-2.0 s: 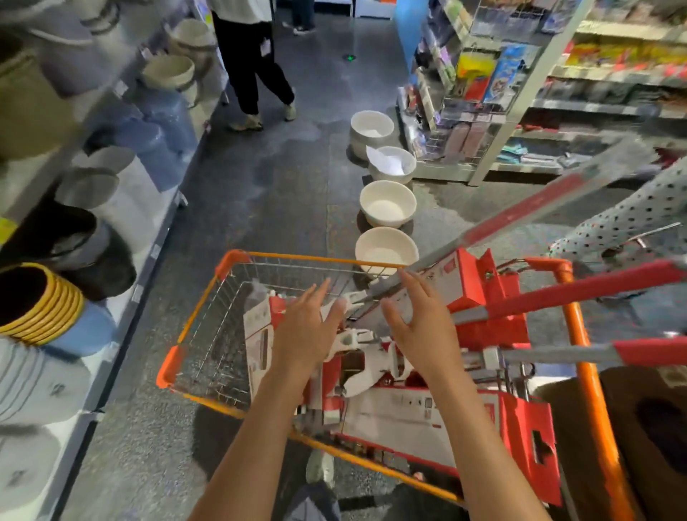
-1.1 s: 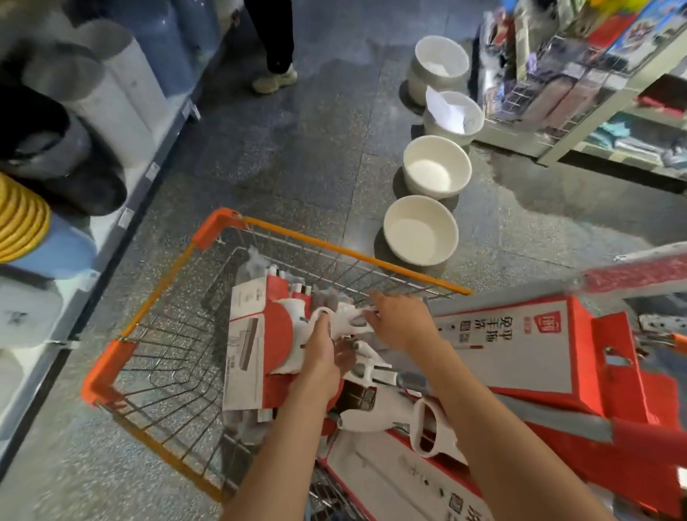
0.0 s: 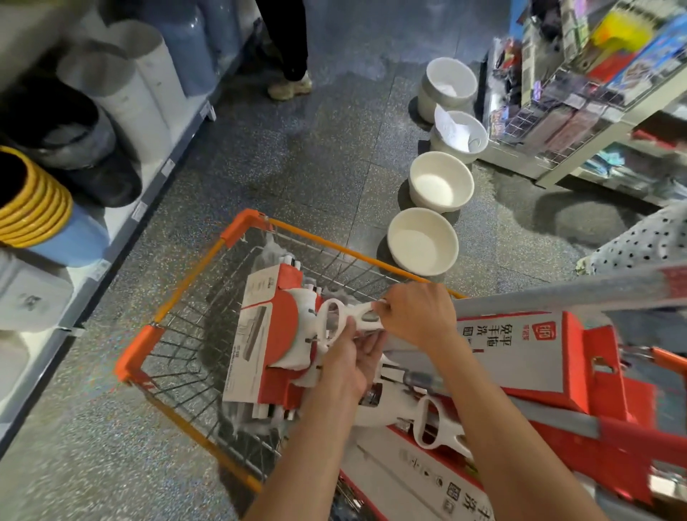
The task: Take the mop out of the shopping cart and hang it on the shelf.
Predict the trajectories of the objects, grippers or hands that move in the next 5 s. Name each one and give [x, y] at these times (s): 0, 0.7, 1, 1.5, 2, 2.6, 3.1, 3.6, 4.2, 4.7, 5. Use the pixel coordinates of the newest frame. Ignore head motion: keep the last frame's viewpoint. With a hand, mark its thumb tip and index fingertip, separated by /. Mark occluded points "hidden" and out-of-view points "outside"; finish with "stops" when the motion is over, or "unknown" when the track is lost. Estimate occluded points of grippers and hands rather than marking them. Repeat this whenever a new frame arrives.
sponge mop with plastic-wrapped grey and red handle: [363, 317] [427, 331] [490, 377] hidden hidden hidden hidden hidden hidden hidden hidden
left hand: [355, 318]/[367, 323] [415, 333]/[439, 339] [467, 372]/[498, 373] unknown
right hand: [375, 297]/[397, 305] [452, 298]/[487, 306] [569, 353]/[549, 329] unknown

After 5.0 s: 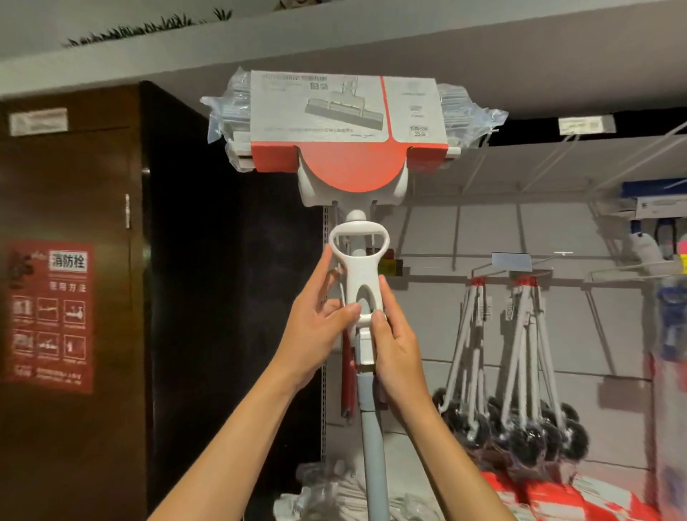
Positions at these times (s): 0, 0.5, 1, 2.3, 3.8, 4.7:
sponge mop with plastic-wrapped grey and red handle: [363, 292] [337, 263] [351, 233] [329, 202] [338, 227] [305, 235]
left hand: [362, 303]/[335, 244] [338, 274]/[321, 226] [347, 240]/[337, 206] [331, 208]/[324, 179] [338, 231]/[335, 213] [304, 278]/[309, 257]
right hand: [370, 310]/[376, 273] [343, 280]/[349, 246] [356, 244]/[359, 217] [339, 210]/[339, 189] [346, 235]/[348, 218] [324, 272]/[333, 259]

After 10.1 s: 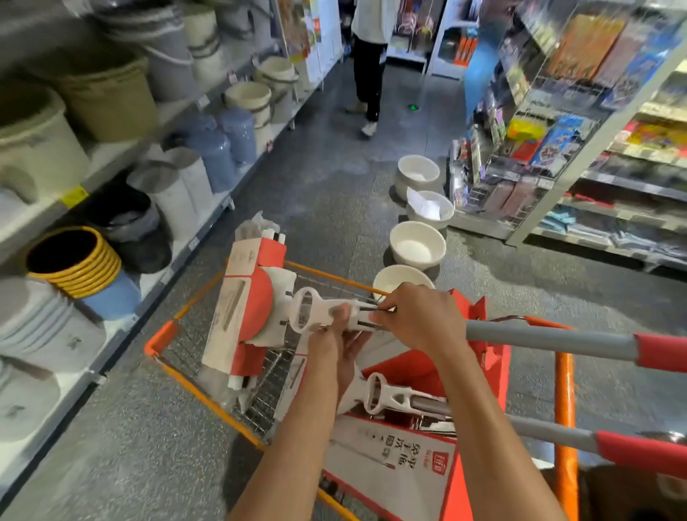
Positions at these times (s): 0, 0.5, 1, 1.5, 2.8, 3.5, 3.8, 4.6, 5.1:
sponge mop with grey and red handle: [341, 313] [311, 292] [46, 327] outside hidden hidden hidden hidden hidden
left hand: [346, 307]/[352, 308] [317, 285]/[312, 274] [90, 326]/[62, 308] outside unknown
right hand: [368, 307]/[375, 307] [343, 281]/[333, 258] [134, 308]/[126, 283] outside unknown

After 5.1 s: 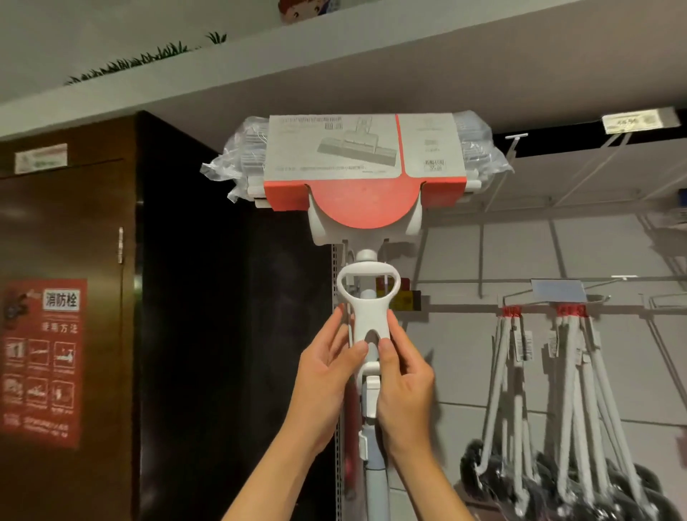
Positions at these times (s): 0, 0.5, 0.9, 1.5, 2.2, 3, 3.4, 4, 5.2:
sponge mop with grey and red handle: [371, 331] [347, 271] [326, 241] [321, 223] [340, 226] [340, 250] [338, 250] [312, 255] hidden
left hand: [375, 340]/[356, 299] [340, 282]/[331, 246] [320, 251]/[318, 221] [318, 233]/[315, 207] [336, 232]/[331, 210] [337, 257]/[334, 237] [330, 258]/[334, 244] [296, 277]/[305, 259] outside
right hand: [381, 338]/[387, 308] [358, 270]/[363, 246] [335, 238]/[338, 216] [330, 224]/[326, 203] [347, 225]/[347, 206] [347, 252]/[351, 236] [343, 253]/[345, 239] [327, 274]/[335, 256] unknown

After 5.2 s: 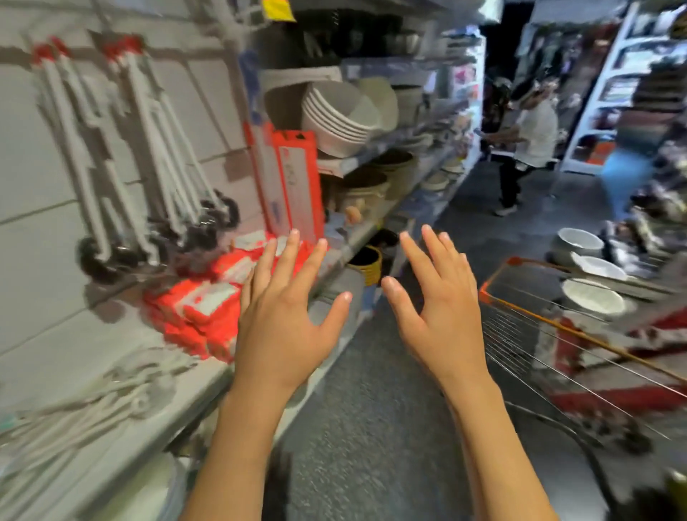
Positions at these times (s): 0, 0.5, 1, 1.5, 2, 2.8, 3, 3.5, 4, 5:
sponge mop with grey and red handle: hidden [671, 336] [671, 336] [671, 336] [671, 336] [666, 337] [665, 338] [662, 328] [671, 279] [625, 240]
left hand: [347, 293]/[324, 238] [592, 312]/[557, 265] outside/[668, 237] outside outside [645, 322]/[656, 336] [646, 323]/[654, 337] [643, 316]/[648, 329] [655, 271]/[659, 276] [612, 241]/[601, 240]
right hand: [390, 275]/[402, 233] [634, 311]/[640, 277] outside outside outside [665, 322]/[677, 338] [666, 325]/[679, 337] [668, 315]/[672, 321] [681, 269]/[684, 275] [637, 227]/[637, 236]

